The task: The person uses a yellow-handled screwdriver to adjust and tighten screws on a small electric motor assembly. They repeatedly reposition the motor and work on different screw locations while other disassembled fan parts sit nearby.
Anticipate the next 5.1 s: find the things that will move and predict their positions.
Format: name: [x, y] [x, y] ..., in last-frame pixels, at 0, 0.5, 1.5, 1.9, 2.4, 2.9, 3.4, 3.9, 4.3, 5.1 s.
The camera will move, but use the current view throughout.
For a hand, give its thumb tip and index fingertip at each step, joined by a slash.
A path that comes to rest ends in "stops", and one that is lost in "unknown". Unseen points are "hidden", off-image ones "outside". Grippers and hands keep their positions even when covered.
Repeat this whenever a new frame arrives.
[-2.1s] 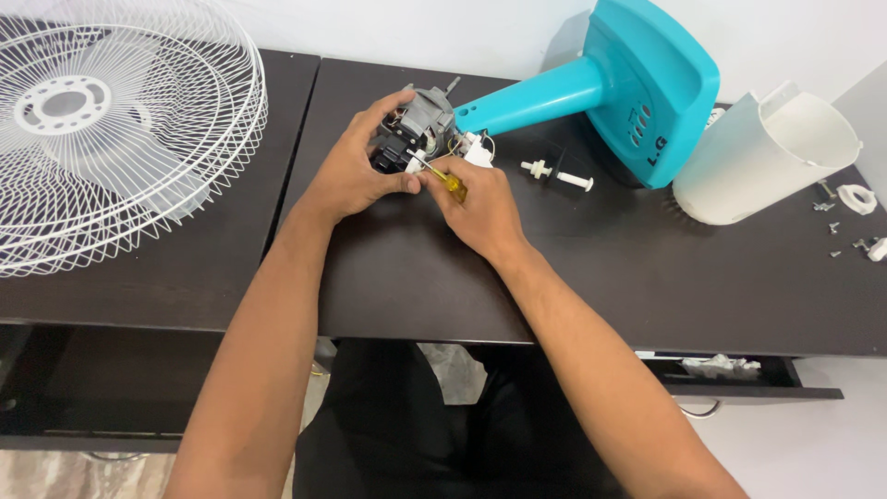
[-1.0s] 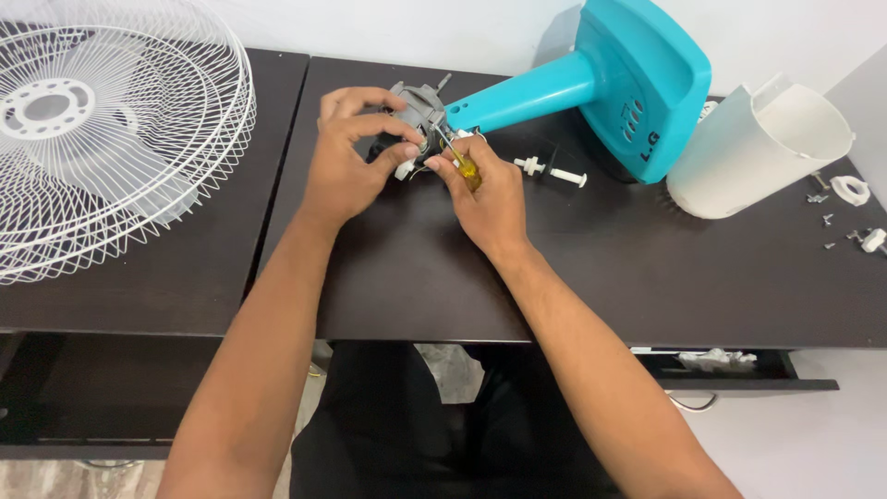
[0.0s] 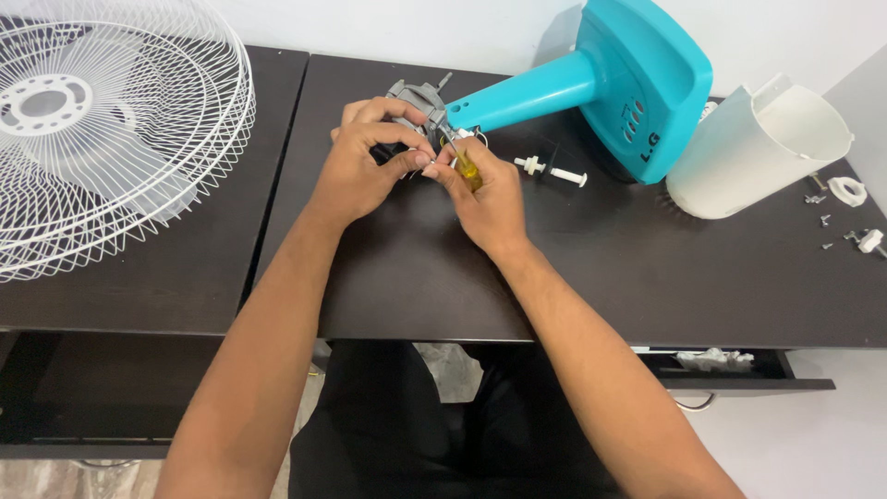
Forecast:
yellow-handled screwdriver: [466, 165] [465, 166] [466, 175] [465, 175] [467, 174] [465, 177] [468, 171] [469, 173] [472, 162] [676, 226]
left hand: [431, 161]/[428, 156] [430, 161]/[426, 153] [432, 165]/[431, 158] [432, 166]/[429, 158] [429, 165]/[431, 162] [428, 170]/[431, 166] [435, 177]/[433, 165] [381, 120]/[382, 127] [345, 92]/[350, 101] [368, 101]/[353, 116]
right hand: [427, 168]/[443, 164] [430, 163]/[446, 162] [440, 163]/[449, 165] [434, 169]/[443, 172] [433, 168]/[442, 171] [437, 170]/[444, 173] [447, 163]/[452, 167] [443, 162]/[452, 165] [444, 163]/[447, 173] [641, 224]/[640, 229]

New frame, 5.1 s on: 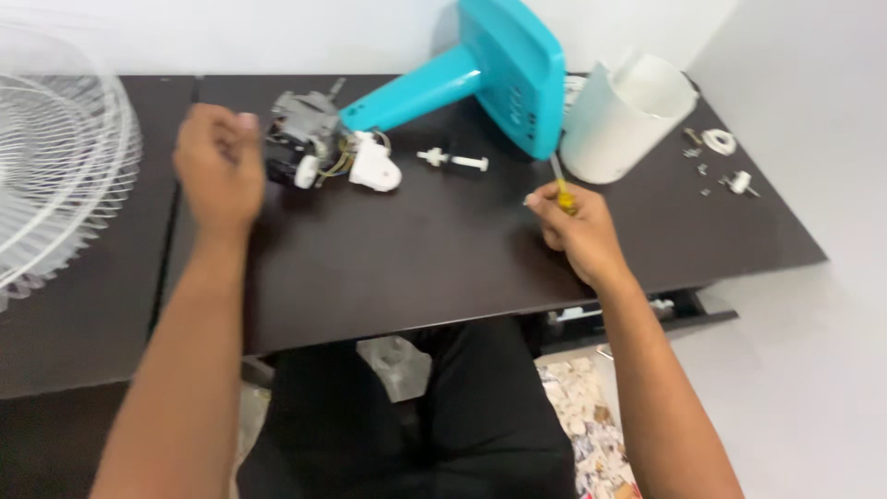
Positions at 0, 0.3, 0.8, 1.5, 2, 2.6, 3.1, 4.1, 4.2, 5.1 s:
yellow-handled screwdriver: [564, 197] [707, 207] [731, 189] [762, 185] [386, 246] [358, 177] [359, 185] stops
left hand: [252, 116]/[240, 132] [247, 124]/[238, 137] [249, 123]/[240, 138] [252, 117]/[247, 135] [290, 142]/[263, 136] [287, 138]/[272, 140] [299, 169]/[277, 137] [300, 177]/[276, 142] stops
right hand: [534, 200]/[536, 204] [670, 200]/[672, 207] [716, 192]/[727, 193] [748, 175]/[746, 191] [387, 243]/[371, 228] [338, 176]/[341, 168] [340, 185]/[341, 180] [337, 189]/[338, 178] [335, 188]/[335, 172] [345, 180]/[341, 170]

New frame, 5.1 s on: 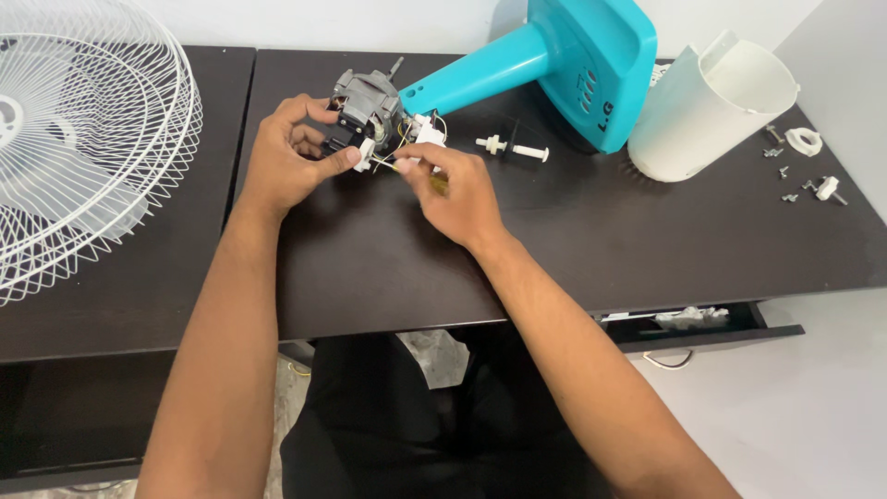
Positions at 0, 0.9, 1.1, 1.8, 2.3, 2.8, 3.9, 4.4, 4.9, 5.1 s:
yellow-handled screwdriver: [421, 173] [425, 173] [424, 172] [410, 172] [420, 175] [406, 171] [402, 171] [421, 177] [401, 171] [416, 180]
right hand: [405, 166]/[401, 157] [402, 175]/[401, 160] [401, 176]/[400, 160] [403, 163]/[401, 171] [394, 176]/[408, 165] [398, 170]/[405, 184] [399, 166]/[406, 178] [393, 177]/[405, 166] [398, 168]/[403, 180] [392, 181]/[408, 173]

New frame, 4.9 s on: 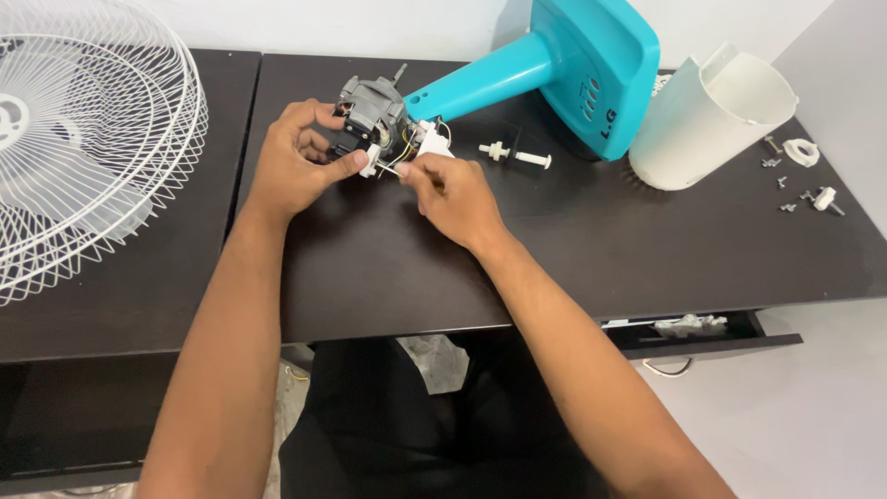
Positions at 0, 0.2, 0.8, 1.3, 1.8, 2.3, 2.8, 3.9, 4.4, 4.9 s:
yellow-handled screwdriver: [405, 175] [420, 183] [421, 183] [409, 175] [426, 180] [426, 180] [424, 185] [422, 185] [425, 185] [429, 180]
left hand: [364, 157]/[341, 129] [364, 158]/[339, 130] [364, 157]/[340, 129] [366, 160]/[342, 130] [364, 159]/[339, 131] [364, 160]/[341, 130] [365, 159]/[342, 130] [354, 144]/[342, 127] [364, 163]/[352, 115] [374, 191]/[381, 144]
right hand: [402, 172]/[407, 183] [396, 184]/[412, 176] [397, 188]/[411, 169] [402, 171]/[405, 182] [399, 176]/[406, 178] [400, 181]/[411, 173] [397, 188]/[411, 175] [397, 185]/[411, 175] [399, 191]/[413, 172] [396, 187]/[407, 164]

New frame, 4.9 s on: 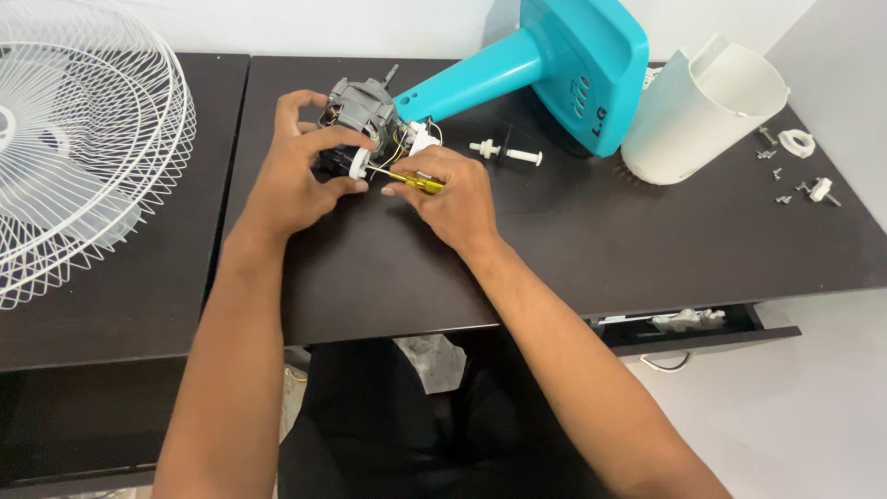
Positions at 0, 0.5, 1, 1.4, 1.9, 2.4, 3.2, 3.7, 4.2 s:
right hand: [386, 189]/[396, 166] [384, 174]/[388, 177] [382, 176]/[399, 187] [382, 189]/[401, 179] [379, 202]/[397, 171] [384, 176]/[389, 186] [379, 184]/[390, 169] [388, 181]/[392, 175] [383, 195]/[397, 177]

